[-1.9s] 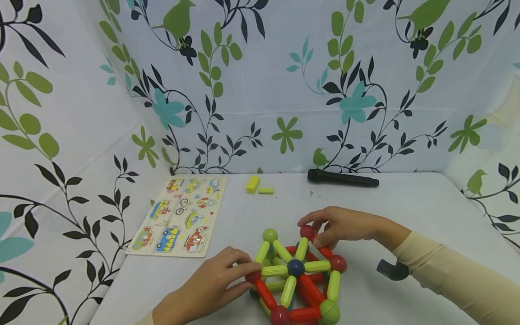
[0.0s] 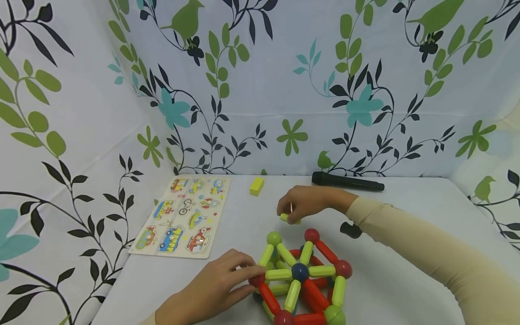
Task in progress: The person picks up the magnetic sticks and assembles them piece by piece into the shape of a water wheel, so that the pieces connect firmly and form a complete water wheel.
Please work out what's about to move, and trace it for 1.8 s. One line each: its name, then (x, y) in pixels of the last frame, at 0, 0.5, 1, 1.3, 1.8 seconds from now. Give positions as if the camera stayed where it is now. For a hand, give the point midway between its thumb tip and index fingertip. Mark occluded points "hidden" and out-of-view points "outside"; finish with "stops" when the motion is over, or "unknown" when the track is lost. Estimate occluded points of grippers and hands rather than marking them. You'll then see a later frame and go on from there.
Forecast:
short yellow-green magnetic stick: (290, 218) (292, 234) stops
right hand: (278, 219) (281, 237) (281, 240) stops

